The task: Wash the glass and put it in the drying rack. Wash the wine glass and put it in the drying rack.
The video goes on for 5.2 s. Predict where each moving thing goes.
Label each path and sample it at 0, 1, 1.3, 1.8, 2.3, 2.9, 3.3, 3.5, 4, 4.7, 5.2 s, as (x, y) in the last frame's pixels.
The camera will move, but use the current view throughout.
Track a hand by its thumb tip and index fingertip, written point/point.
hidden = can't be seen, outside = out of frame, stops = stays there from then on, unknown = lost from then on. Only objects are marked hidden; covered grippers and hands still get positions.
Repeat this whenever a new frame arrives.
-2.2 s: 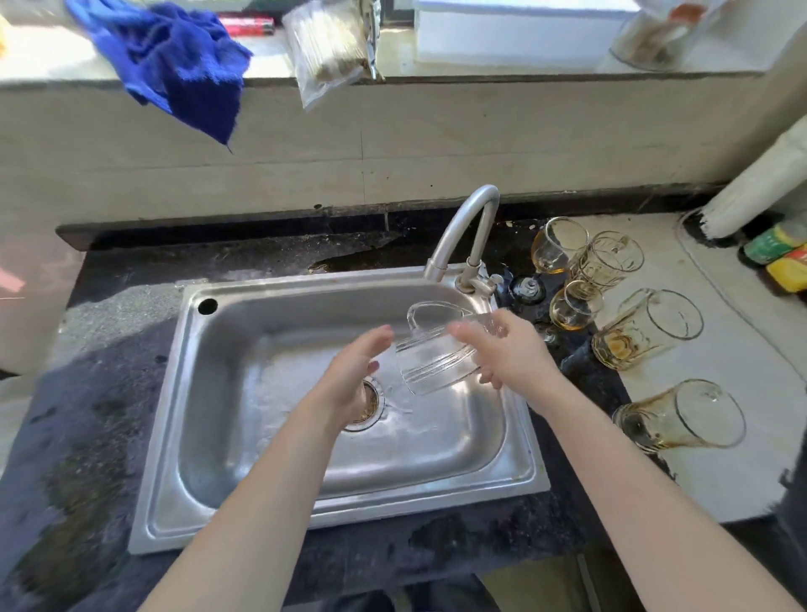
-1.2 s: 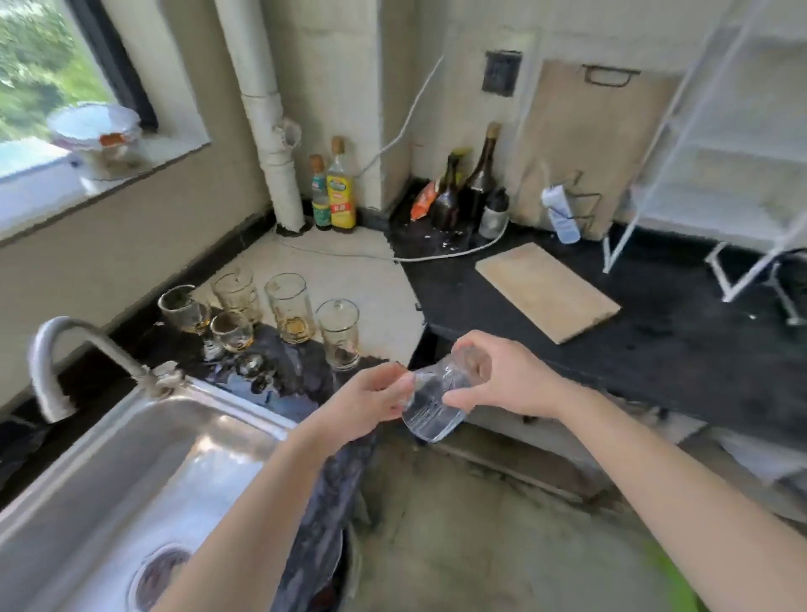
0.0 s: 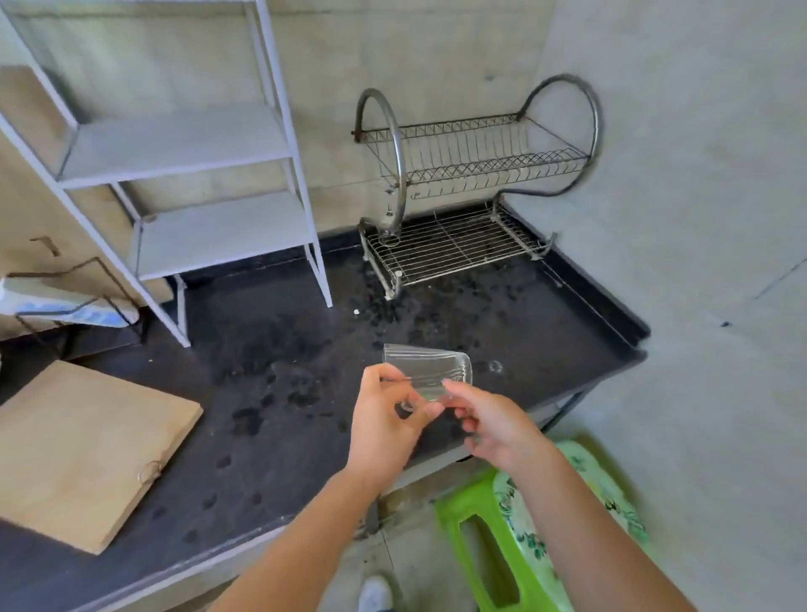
clear ribbed glass mug: (426, 374) (444, 232) (427, 221) (420, 217) (423, 220) (423, 220) hidden hidden hidden hidden hidden
left hand: (435, 408)/(422, 412) (402, 267)/(400, 265) (401, 269)/(398, 265) (399, 269)/(395, 264) (400, 263)/(390, 258) (259, 384)/(257, 379) outside outside unknown
right hand: (439, 385)/(437, 407) (456, 224)/(459, 234) (438, 214)/(439, 220) (426, 211)/(433, 218) (432, 222)/(441, 223) (310, 347)/(311, 341) outside outside unknown

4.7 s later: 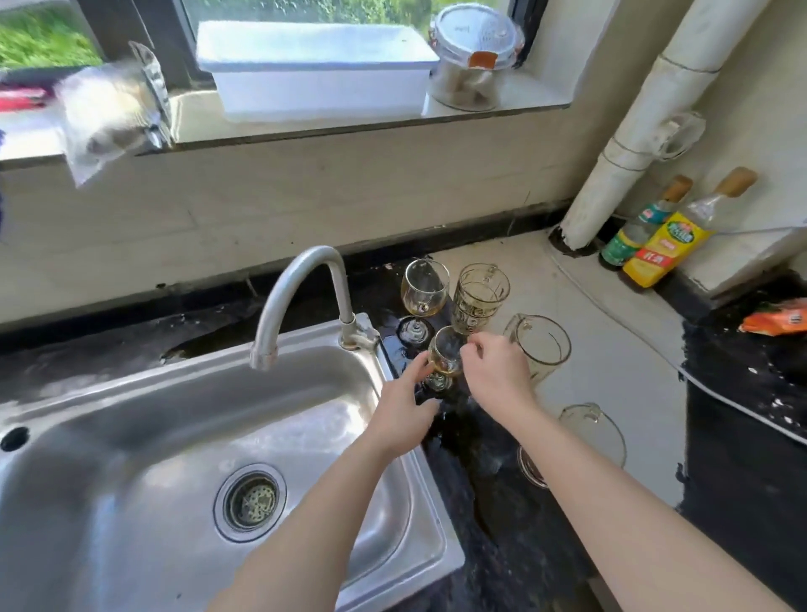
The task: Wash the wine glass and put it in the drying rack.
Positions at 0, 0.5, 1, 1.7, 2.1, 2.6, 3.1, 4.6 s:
small wine glass: (445, 357) (335, 390) (289, 410) (287, 411) (281, 416) (281, 422) (287, 416) (312, 401)
metal faucet handle: (366, 333) (366, 333) (363, 336) (357, 336) (356, 350) (356, 338) stops
left hand: (435, 398)/(428, 344) (342, 412)/(331, 388) (299, 433)/(276, 412) (296, 433)/(277, 411) (294, 438)/(273, 416) (297, 448)/(290, 419) (288, 445)/(292, 438) (275, 370)/(264, 380)
right hand: (472, 341)/(468, 353) (353, 358)/(365, 386) (370, 336)/(373, 336) (368, 342)/(361, 342) (343, 352)/(343, 345) (264, 426)/(280, 394) (278, 387)/(289, 389) (324, 372)/(322, 407)

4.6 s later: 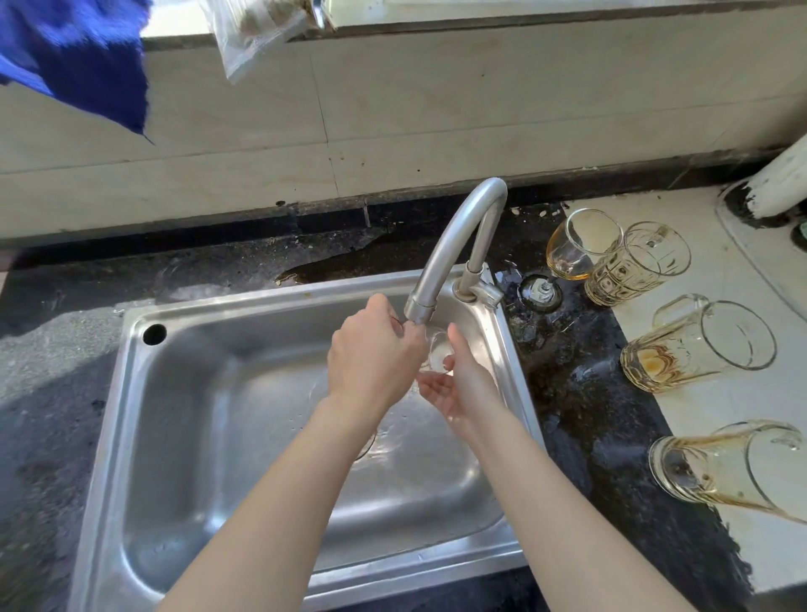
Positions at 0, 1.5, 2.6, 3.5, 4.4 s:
small wine glass: (432, 355) (406, 364) (430, 371) (407, 353) (413, 371)
left hand: (408, 317)/(394, 326) (396, 387)/(395, 408) (447, 306)/(439, 331) (397, 379)/(397, 383) (417, 416)/(413, 409)
right hand: (446, 325)/(440, 361) (393, 333)/(417, 332) (431, 353)/(433, 376) (431, 317)/(436, 329) (482, 324)/(489, 299)

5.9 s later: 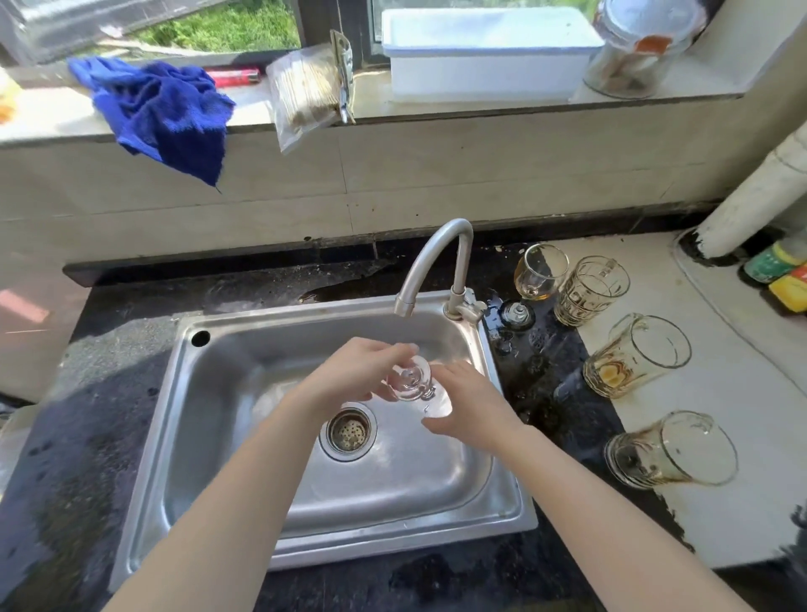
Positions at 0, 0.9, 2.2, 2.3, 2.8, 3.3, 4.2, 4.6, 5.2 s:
small wine glass: (415, 382) outside hidden hidden hidden hidden hidden hidden hidden
left hand: (419, 345)/(415, 372) outside/(716, 594) unknown
right hand: (420, 418)/(416, 369) outside/(699, 602) unknown

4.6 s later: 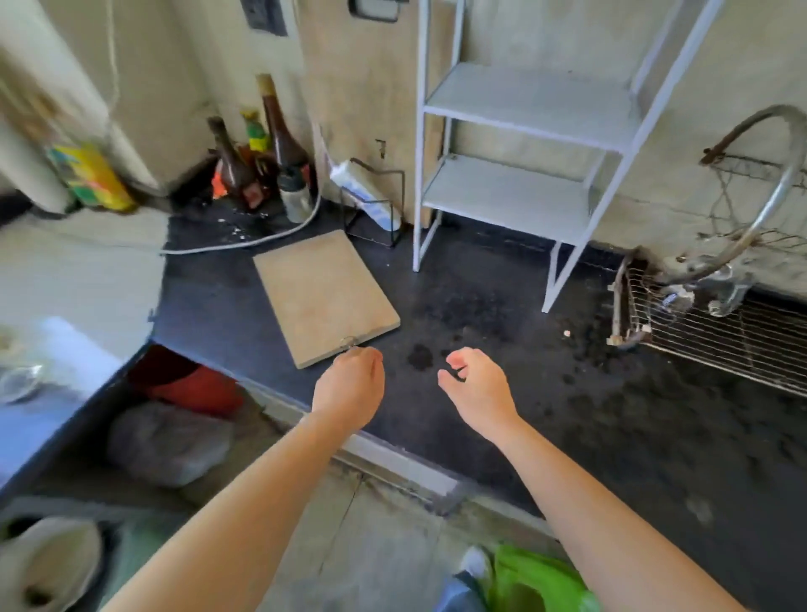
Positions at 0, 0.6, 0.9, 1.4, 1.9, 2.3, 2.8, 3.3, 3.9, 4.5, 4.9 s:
left hand: (375, 352)/(377, 366) outside outside outside outside outside outside outside outside outside outside
right hand: (441, 368)/(446, 357) (20, 442)/(43, 420) outside outside outside outside outside outside outside outside outside

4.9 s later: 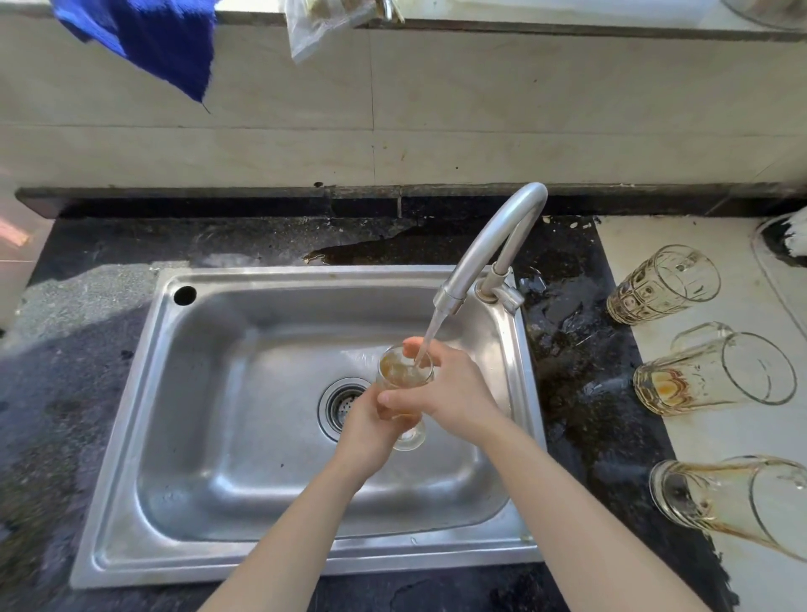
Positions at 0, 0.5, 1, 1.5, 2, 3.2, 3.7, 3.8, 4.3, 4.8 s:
larger wine glass: (406, 380) (409, 381) (405, 360) (411, 360) (427, 365) (415, 344) (397, 356) (394, 351) (412, 364) (416, 355)
left hand: (415, 417)/(417, 388) (414, 410)/(412, 409) (398, 383)/(401, 411) (411, 368)/(412, 391) (438, 308)/(446, 338) (418, 383)/(429, 393) (376, 386)/(383, 388) (368, 375)/(373, 373) (421, 395)/(410, 367) (389, 335)/(432, 410)
right hand: (382, 397)/(399, 349) (393, 343)/(410, 353) (397, 318)/(414, 323) (396, 320)/(416, 330) (433, 343)/(419, 365) (413, 300)/(429, 306) (381, 323)/(404, 354) (374, 320)/(393, 350) (406, 297)/(432, 332) (418, 297)/(412, 311)

